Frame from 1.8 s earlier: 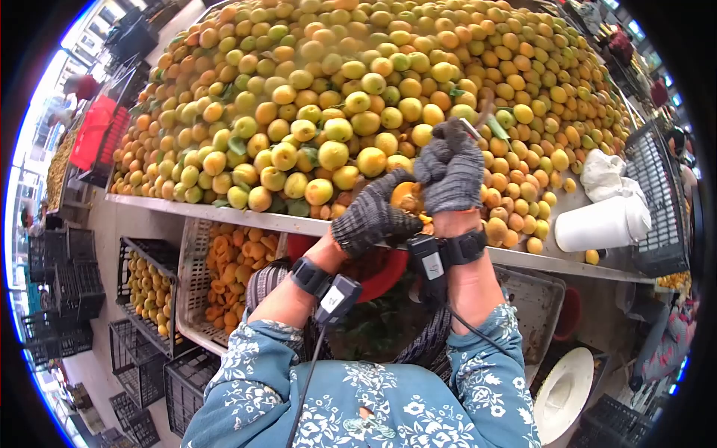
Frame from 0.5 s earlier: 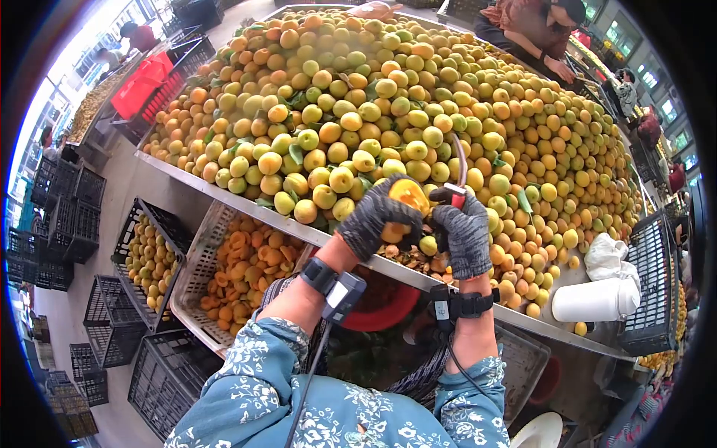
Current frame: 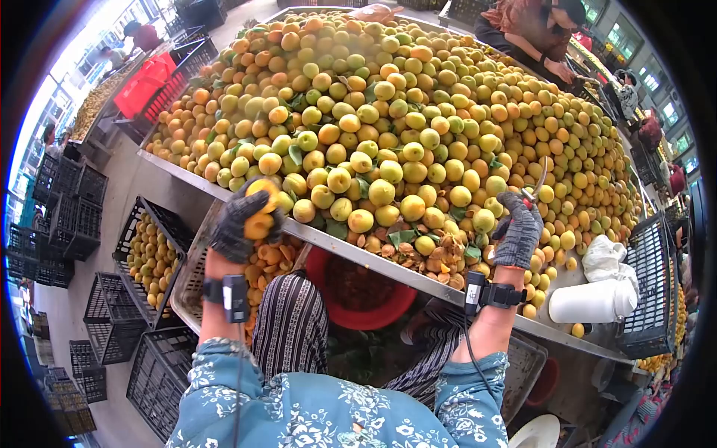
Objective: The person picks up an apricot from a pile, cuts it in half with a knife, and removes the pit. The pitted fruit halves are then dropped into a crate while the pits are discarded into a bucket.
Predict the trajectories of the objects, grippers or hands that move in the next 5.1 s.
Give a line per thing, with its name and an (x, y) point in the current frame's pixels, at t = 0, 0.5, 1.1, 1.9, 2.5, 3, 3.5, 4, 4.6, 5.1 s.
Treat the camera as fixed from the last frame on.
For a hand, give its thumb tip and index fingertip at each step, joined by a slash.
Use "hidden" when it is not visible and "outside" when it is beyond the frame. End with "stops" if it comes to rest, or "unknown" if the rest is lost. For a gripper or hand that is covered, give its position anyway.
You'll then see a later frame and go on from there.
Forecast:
curved knife with red handle: (534, 193) (534, 197) (476, 164) (454, 182) (454, 175) (423, 192) (399, 206) stops
yellow-green apricot: (412, 207) (412, 207) (412, 207) (412, 207) (419, 190) (368, 174) (367, 178) (377, 184) (387, 185) (387, 186)
left hand: (260, 195)/(272, 194) (326, 179)/(329, 168) (366, 160)/(379, 154) (360, 159)/(370, 155) (384, 187)/(386, 170) (356, 179)/(374, 156) (359, 178)/(379, 157) (376, 189)/(385, 171) (379, 177)/(394, 171) (378, 190)/(387, 171)
right hand: (505, 194)/(512, 187) (511, 193)/(516, 190) (465, 175)/(479, 167) (435, 191)/(439, 181) (416, 209)/(423, 177) (422, 205)/(415, 203) (399, 215)/(393, 216) (391, 210)/(388, 204) (390, 210)/(389, 208) (391, 220)/(388, 212)

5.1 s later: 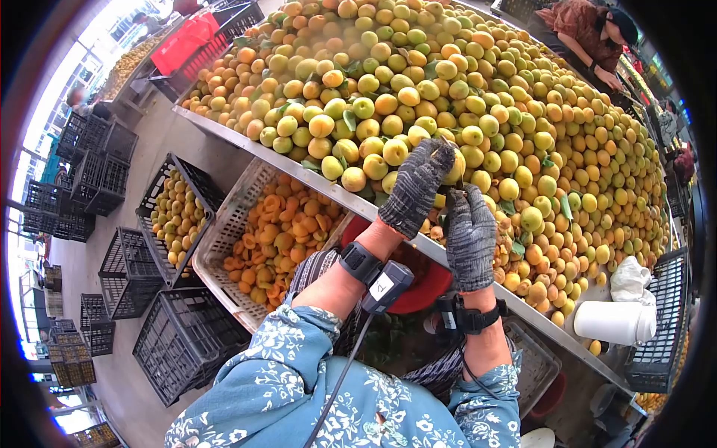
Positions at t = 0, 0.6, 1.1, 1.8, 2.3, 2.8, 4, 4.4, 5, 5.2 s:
yellow-green apricot: (450, 165) (451, 159) (451, 163) (446, 165) (461, 166) (463, 172) (462, 175) (452, 179) stops
left hand: (441, 168)/(452, 149) (442, 154)/(457, 156) (448, 154)/(457, 150) (439, 158)/(447, 147) (443, 158)/(455, 157) (456, 166)/(463, 167) (460, 180)/(468, 163) (451, 160)/(460, 163) (447, 163)/(456, 171) (446, 172)/(459, 168)
right hand: (451, 201)/(448, 193) (457, 186)/(448, 184) (458, 192)/(449, 196) (455, 200)/(447, 199) (457, 192)/(450, 186) (457, 201)/(458, 190) (462, 200)/(459, 192) (446, 213)/(447, 196) (440, 204)/(435, 193) (439, 212)/(438, 197)

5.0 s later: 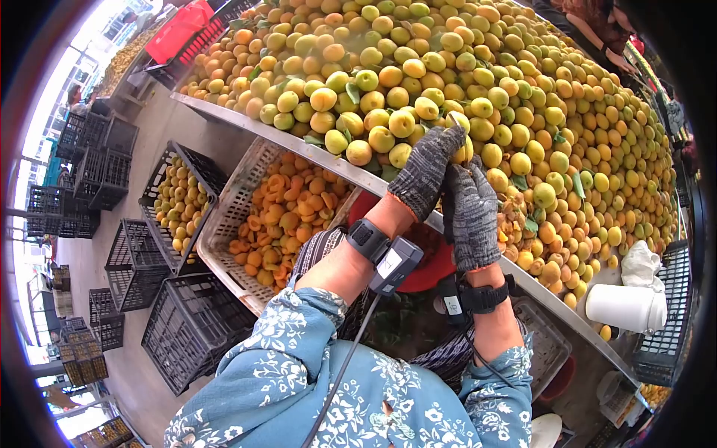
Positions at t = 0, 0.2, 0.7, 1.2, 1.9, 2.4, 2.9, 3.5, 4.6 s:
curved knife with red handle: (463, 157) (466, 159) (466, 164) (466, 160) (510, 152) (511, 157) (549, 168) (565, 158) (597, 178)
yellow-green apricot: (459, 148) (462, 149) (460, 151) (461, 153) (480, 182) (473, 183) (489, 168) (488, 177) (499, 210)
left hand: (457, 132)/(467, 141) (457, 141)/(470, 138) (460, 138)/(470, 137) (455, 143)/(465, 140) (490, 197)/(507, 164) (490, 202)/(498, 162) (479, 154)/(489, 137) (497, 173)/(502, 167) (509, 240)/(526, 213)
right hand: (451, 176)/(445, 165) (451, 183)/(449, 168) (455, 175)/(461, 160) (466, 180)/(459, 170) (490, 175)/(487, 160) (490, 170)/(488, 160) (536, 162)/(519, 154) (538, 154)/(531, 152) (552, 162)/(552, 152)

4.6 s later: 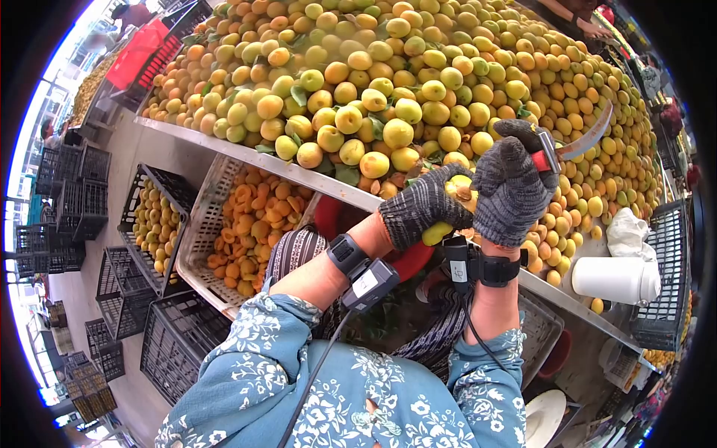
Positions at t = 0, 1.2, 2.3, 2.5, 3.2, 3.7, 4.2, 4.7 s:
curved knife with red handle: (560, 150) (524, 132) (444, 148) (490, 133) (473, 132) (501, 133) (501, 131) (434, 136)
yellow-green apricot: (456, 196) (448, 196) (436, 188) (427, 180) (226, 230) hidden hidden hidden
yellow-green apricot: (398, 133) (398, 133) (398, 133) (398, 133) (398, 133) (398, 133) (408, 123) (387, 109)
left hand: (471, 227)/(487, 197) (468, 219)/(471, 176) (454, 176)/(458, 154) (447, 183)/(446, 167) (233, 190)/(230, 176) (398, 146)/(387, 113) (413, 149)/(403, 106) (387, 124)/(393, 91)
right hand: (503, 138)/(504, 128) (475, 135)/(477, 140) (430, 167)/(430, 151) (457, 157)/(451, 155) (442, 162)/(438, 152) (474, 144)/(475, 140) (476, 143)/(476, 140) (437, 152)/(425, 151)

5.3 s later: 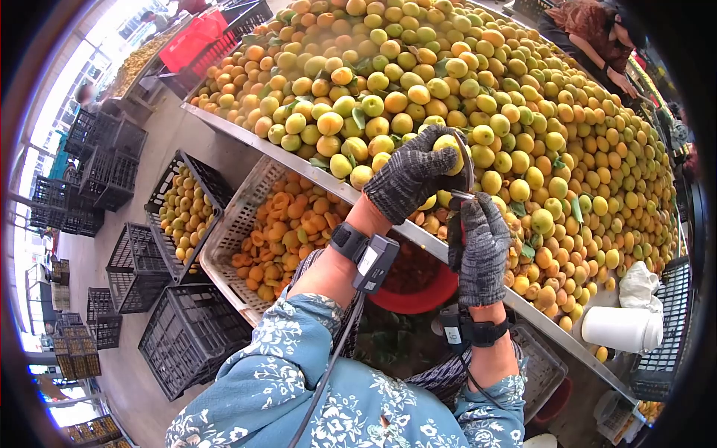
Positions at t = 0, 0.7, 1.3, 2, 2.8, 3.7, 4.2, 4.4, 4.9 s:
yellow-green apricot: (449, 155) (468, 162) (471, 167) (471, 169) (453, 146) (453, 148) (475, 170) (474, 171) (459, 157)
left hand: (453, 148)/(462, 138) (470, 169)/(476, 160) (472, 156)/(481, 153) (474, 156)/(480, 152) (441, 131)/(453, 135) (439, 133)/(456, 129) (473, 157)/(480, 156) (473, 160)/(478, 160) (453, 138)/(465, 144)

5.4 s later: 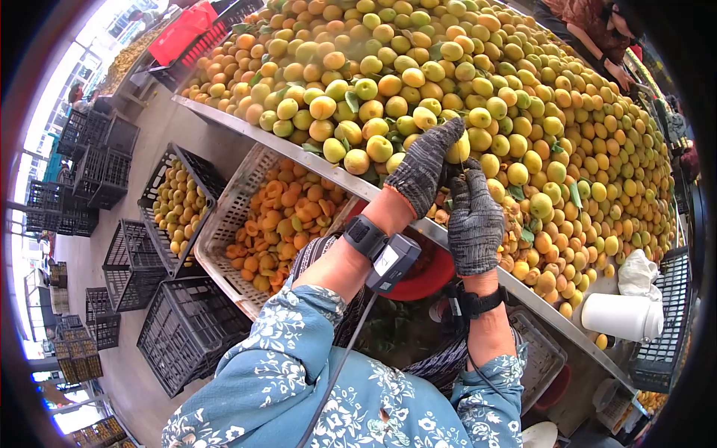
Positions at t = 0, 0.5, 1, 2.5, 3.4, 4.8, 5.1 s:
curved knife with red handle: (462, 168) (459, 173) (475, 172) (469, 170) (458, 173) (446, 179) (447, 178)
yellow-green apricot: (455, 146) (454, 150) (464, 151) (458, 144) (455, 151) (444, 159) (446, 160)
left hand: (449, 124)/(465, 127) (456, 136)/(469, 140) (460, 139)/(472, 134) (455, 127)/(460, 132) (451, 130)/(460, 137) (450, 163)/(458, 140) (447, 140)/(456, 137)
right hand: (458, 185)/(468, 171) (448, 189)/(446, 186) (456, 197)/(458, 183) (465, 182)/(457, 181) (449, 192)/(443, 184) (432, 192)/(449, 170) (435, 192)/(451, 170)

